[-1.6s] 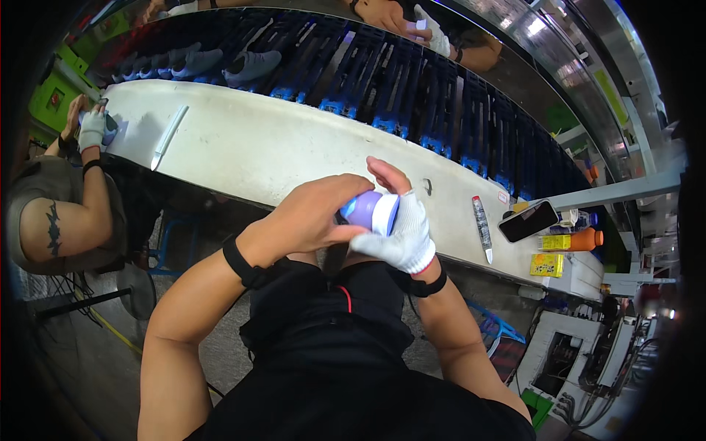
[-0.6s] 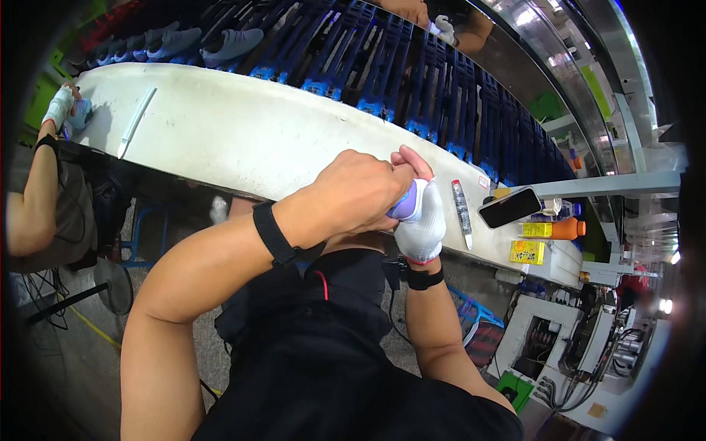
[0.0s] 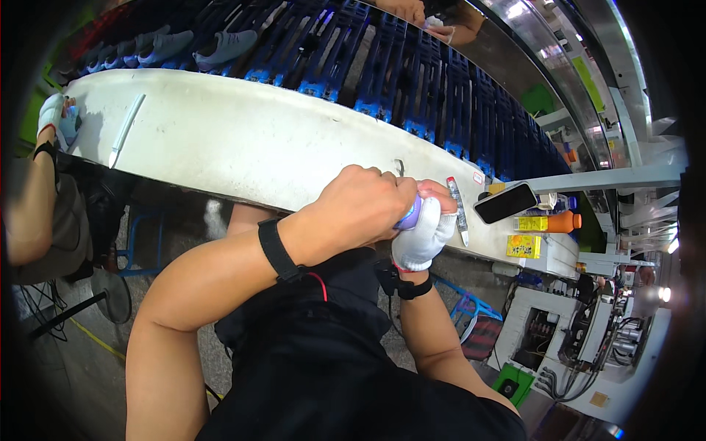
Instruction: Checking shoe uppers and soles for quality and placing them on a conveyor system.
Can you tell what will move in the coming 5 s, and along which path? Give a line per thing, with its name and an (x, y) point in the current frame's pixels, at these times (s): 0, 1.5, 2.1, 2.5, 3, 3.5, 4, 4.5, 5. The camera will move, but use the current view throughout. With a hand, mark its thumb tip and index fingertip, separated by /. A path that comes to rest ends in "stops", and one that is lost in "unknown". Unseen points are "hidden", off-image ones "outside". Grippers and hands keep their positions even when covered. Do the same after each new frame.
light blue and purple sneaker: (409, 211) (298, 217) hidden hidden hidden hidden hidden hidden hidden
light blue shoe upper: (226, 49) (226, 49) (240, 45) (242, 48) (236, 97) (228, 163) (305, 217) (320, 208) (311, 207)
white and purple shoe sole: hidden hidden outside outside outside outside outside (335, 257) (330, 246)
left hand: (392, 227)/(391, 197) (285, 237)/(264, 209) (232, 68)/(217, 45) (227, 66)/(212, 50) (199, 107)/(214, 114) (287, 170)/(306, 146) (295, 223)/(312, 205) (314, 253)/(301, 240) (322, 258)/(295, 247)
right hand: (431, 201)/(425, 199) (311, 240)/(343, 195) unknown

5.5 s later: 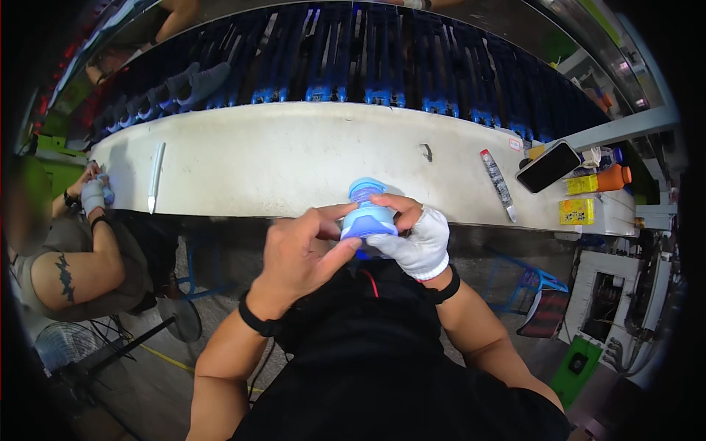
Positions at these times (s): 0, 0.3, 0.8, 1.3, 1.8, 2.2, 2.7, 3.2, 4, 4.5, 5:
light blue shoe upper: (367, 205) (364, 211) (377, 218) (385, 224) (372, 228) (351, 236) (279, 212) (339, 185) (274, 260) (255, 252) (270, 244)
white and purple shoe sole: (367, 229) (355, 241) (361, 244) (398, 249) (391, 262) (367, 262) (321, 189) (363, 174) (297, 285) (286, 265) (298, 268)
left hand: (360, 250)/(336, 229) (362, 263)/(346, 190) (343, 257)/(327, 206) (381, 253)/(380, 230) (385, 259)/(372, 244) (334, 248)/(336, 217) (320, 229)/(308, 178) (363, 211)/(338, 166) (323, 309)/(293, 235) (304, 266)/(268, 248) (309, 261)/(286, 200)
right hand: (369, 240)/(400, 233) (356, 253)/(371, 237) (362, 244)/(379, 226) (379, 275)/(402, 227) (388, 281)/(401, 252) (461, 198)/(430, 213) (318, 188)/(321, 156) (378, 148)/(354, 134) (338, 242)/(339, 203) (327, 263)/(327, 218) (335, 260)/(356, 182)

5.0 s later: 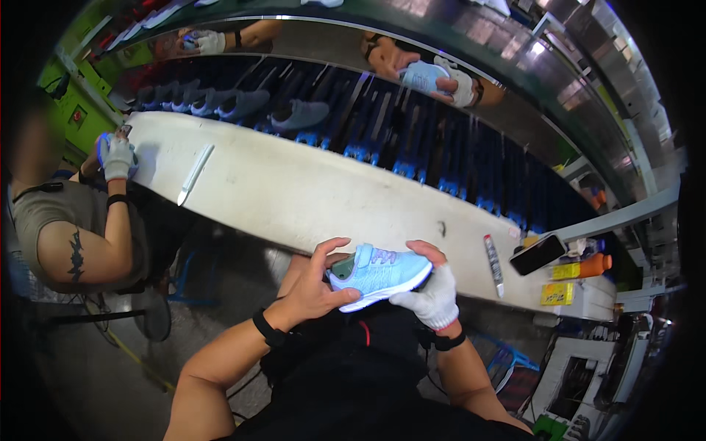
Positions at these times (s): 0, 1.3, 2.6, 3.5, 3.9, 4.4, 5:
light blue shoe upper: (378, 271) outside hidden hidden hidden hidden hidden
white and purple shoe sole: (386, 293) outside hidden hidden hidden hidden hidden
light blue shoe upper: (300, 115) (295, 125) (371, 260) (366, 259) (348, 264) (325, 265) (328, 273)
white and purple shoe sole: hidden outside (388, 301) (366, 284) (343, 291) (326, 286) (324, 298)
left hand: (359, 297)/(347, 246) (272, 122)/(276, 127) (359, 287)/(355, 269) (354, 291)/(336, 285) (348, 306)/(347, 244) (315, 298)/(310, 250) (308, 312)/(316, 260)
right hand: (386, 299)/(415, 245) (458, 11)/outside (404, 301)/(398, 284) (363, 296)/(386, 295) (329, 302)/(347, 291) (333, 291)/(353, 279) (338, 305)/(355, 282)

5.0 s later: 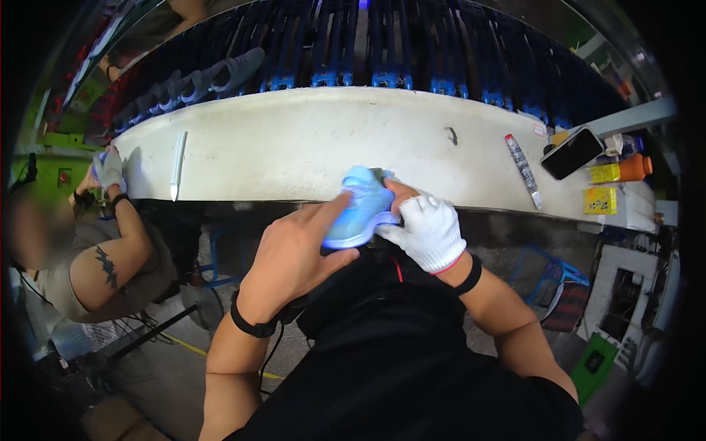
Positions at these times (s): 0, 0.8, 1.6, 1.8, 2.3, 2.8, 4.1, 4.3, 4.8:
light blue shoe upper: (360, 206) (393, 200) (396, 209) (396, 206) (347, 191) (338, 159) (327, 213) (327, 211) (420, 180)
white and purple shoe sole: (362, 235) (401, 235) (406, 246) (398, 238) (375, 188) (371, 149) (350, 226) (351, 224) (421, 206)
left hand: (349, 254)/(345, 196) (408, 243)/(390, 228) (400, 252)/(383, 231) (367, 228)/(366, 205) (360, 218)/(355, 160) (355, 183)/(335, 145) (334, 240)/(298, 217) (331, 235)/(299, 213) (298, 97)/(281, 75)
right hand: (381, 238)/(394, 209) (376, 259)/(405, 209) (397, 267)/(409, 232) (407, 268)/(419, 229) (352, 218)/(348, 139) (383, 126)/(367, 118) (359, 232)/(356, 195) (362, 232)/(360, 194) (419, 224)/(465, 161)

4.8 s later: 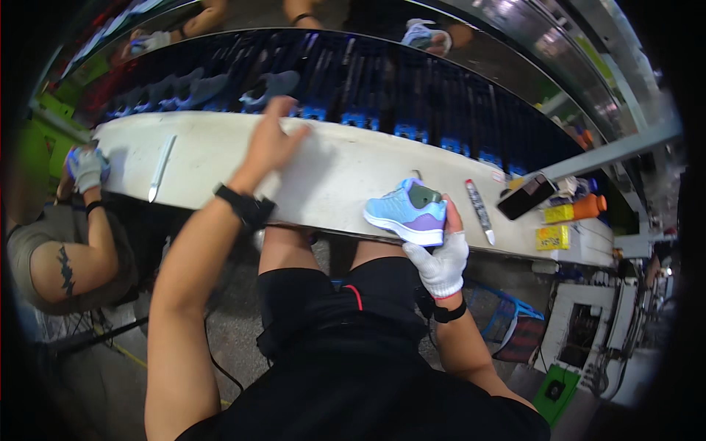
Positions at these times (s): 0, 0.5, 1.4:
light blue shoe upper: (406, 209) (632, 146) hidden
white and purple shoe sole: (404, 232) (605, 161) hidden
light blue shoe upper: (270, 88) (275, 87) (275, 188)
left hand: (304, 127)/(292, 103) (266, 100)/(252, 93) (248, 176)/(252, 183)
right hand: (402, 246)/(441, 198) (650, 237)/(671, 244) outside/(600, 6)

